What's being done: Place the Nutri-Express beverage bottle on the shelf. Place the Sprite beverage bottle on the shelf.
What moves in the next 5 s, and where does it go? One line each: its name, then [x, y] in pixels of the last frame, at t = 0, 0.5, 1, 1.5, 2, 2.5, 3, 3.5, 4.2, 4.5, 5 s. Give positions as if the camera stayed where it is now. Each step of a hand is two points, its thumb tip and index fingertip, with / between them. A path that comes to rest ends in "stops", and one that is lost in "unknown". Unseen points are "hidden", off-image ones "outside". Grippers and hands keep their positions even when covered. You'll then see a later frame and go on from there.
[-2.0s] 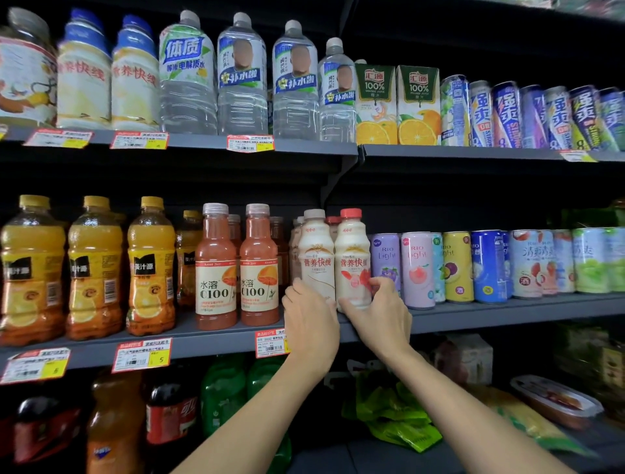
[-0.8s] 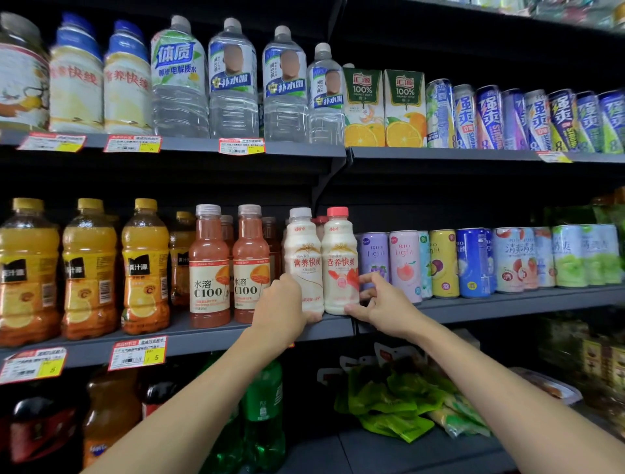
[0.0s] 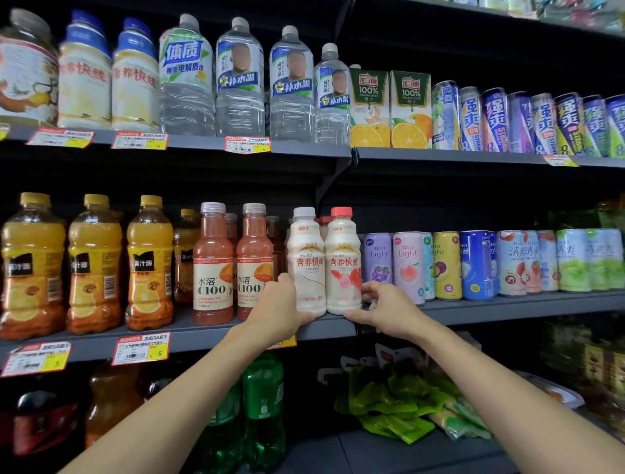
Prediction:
green Sprite bottle: [223, 412] [223, 412] [223, 412] [223, 412] [223, 412] [223, 412] outside [183, 439] [188, 436] stops
green Sprite bottle: [264, 405] [264, 405] [264, 405] [264, 405] [264, 405] [264, 405] [281, 401] [282, 401] [275, 405] [275, 404] [266, 410]
left hand: [317, 314]/[291, 288] [313, 313]/[291, 289] [313, 312]/[289, 287] [312, 312]/[292, 293] [252, 404]/[250, 393] [226, 473]/[207, 452] [230, 473]/[198, 440] [244, 453]/[200, 433] [248, 460]/[201, 448] [243, 473]/[216, 432] outside/[209, 443]
right hand: [344, 314]/[351, 289] [339, 312]/[351, 292] [342, 311]/[351, 292] [341, 311]/[348, 290] [307, 390]/[318, 380] [249, 456]/[296, 415] [260, 458]/[310, 421] [271, 459]/[298, 428] [255, 462]/[300, 437] [258, 468]/[289, 433] outside/[277, 432]

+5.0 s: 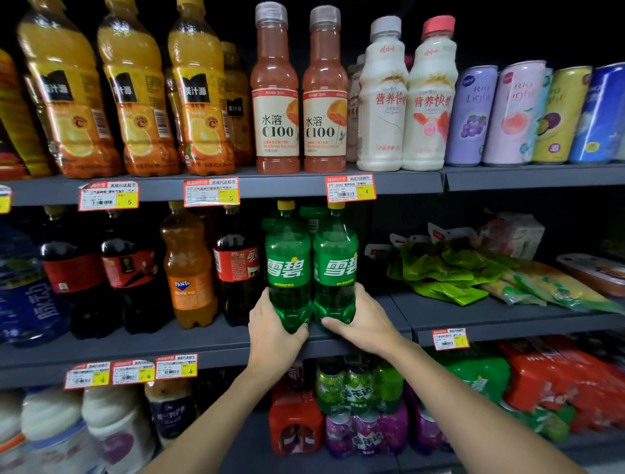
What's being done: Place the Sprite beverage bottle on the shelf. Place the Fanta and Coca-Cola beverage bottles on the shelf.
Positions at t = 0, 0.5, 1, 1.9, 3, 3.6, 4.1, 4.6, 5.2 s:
left hand: [307, 326]/[278, 290] [305, 330]/[271, 289] [300, 331]/[272, 284] [296, 332]/[271, 289] [208, 317]/[194, 301] [204, 314]/[162, 300] [210, 306]/[168, 298] [210, 315]/[167, 311] [200, 322]/[164, 300]
right hand: [321, 318]/[340, 287] [323, 323]/[341, 287] [329, 314]/[344, 279] [332, 315]/[344, 287] [332, 313]/[358, 295] [221, 315]/[265, 300] [218, 298]/[266, 294] [213, 311]/[255, 308] [217, 316]/[261, 298]

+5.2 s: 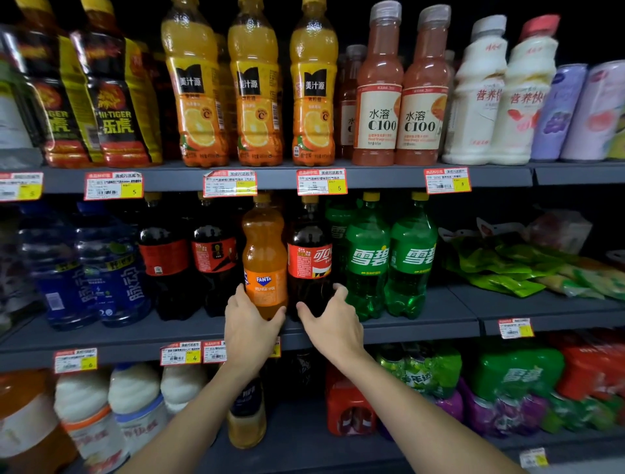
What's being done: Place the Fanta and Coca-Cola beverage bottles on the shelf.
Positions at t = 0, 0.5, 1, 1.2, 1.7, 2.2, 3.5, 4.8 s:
left hand: [284, 306]/[247, 285] [280, 310]/[244, 291] [285, 307]/[250, 289] [282, 306]/[254, 284] [288, 307]/[257, 282] [287, 320]/[252, 284] [279, 325]/[256, 280] [207, 301]/[201, 295]
right hand: [301, 301]/[336, 285] [299, 300]/[331, 295] [295, 298]/[333, 292] [296, 304]/[328, 296] [298, 306]/[333, 289] [301, 315]/[335, 288] [306, 319]/[332, 297] [265, 310]/[277, 304]

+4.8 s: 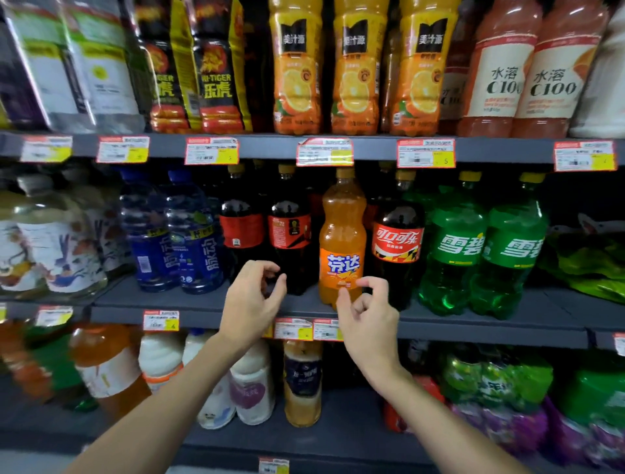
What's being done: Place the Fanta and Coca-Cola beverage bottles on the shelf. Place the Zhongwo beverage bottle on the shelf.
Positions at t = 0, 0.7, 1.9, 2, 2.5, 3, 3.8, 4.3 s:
cola bottle with red and black label: [290, 232] [292, 232] [278, 239] [279, 240] [284, 239] [285, 238] stops
left hand: [283, 278]/[278, 271] [259, 274]/[227, 258] [254, 276]/[231, 261] [254, 279]/[231, 261] [255, 273]/[227, 250] [257, 278]/[224, 253] [252, 297]/[231, 258] [247, 305]/[229, 260]
right hand: [343, 292]/[357, 287] [270, 269]/[304, 271] [269, 285]/[300, 268] [269, 283]/[306, 262] [263, 280]/[311, 263] [263, 280]/[307, 265] [266, 287]/[305, 265] [269, 301]/[307, 262]

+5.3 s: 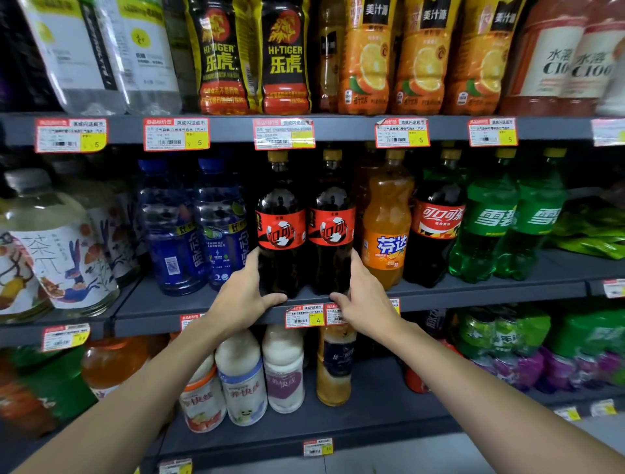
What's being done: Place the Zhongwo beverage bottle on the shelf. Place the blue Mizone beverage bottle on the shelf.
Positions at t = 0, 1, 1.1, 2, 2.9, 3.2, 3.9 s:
blue lime Mizone bottle: [223, 228] [223, 228] [223, 228] [221, 230] [211, 236] stops
left hand: [285, 296]/[260, 246] [213, 264]/[203, 250] [199, 265]/[183, 246] [196, 271]/[155, 261] [193, 288]/[160, 264] [182, 297]/[157, 260] [178, 310]/[157, 263]
right hand: [330, 294]/[347, 241] [231, 292]/[249, 266] [212, 287]/[239, 259] [202, 279]/[249, 254] [199, 289]/[241, 265] [199, 288]/[241, 263] [198, 299]/[238, 267]

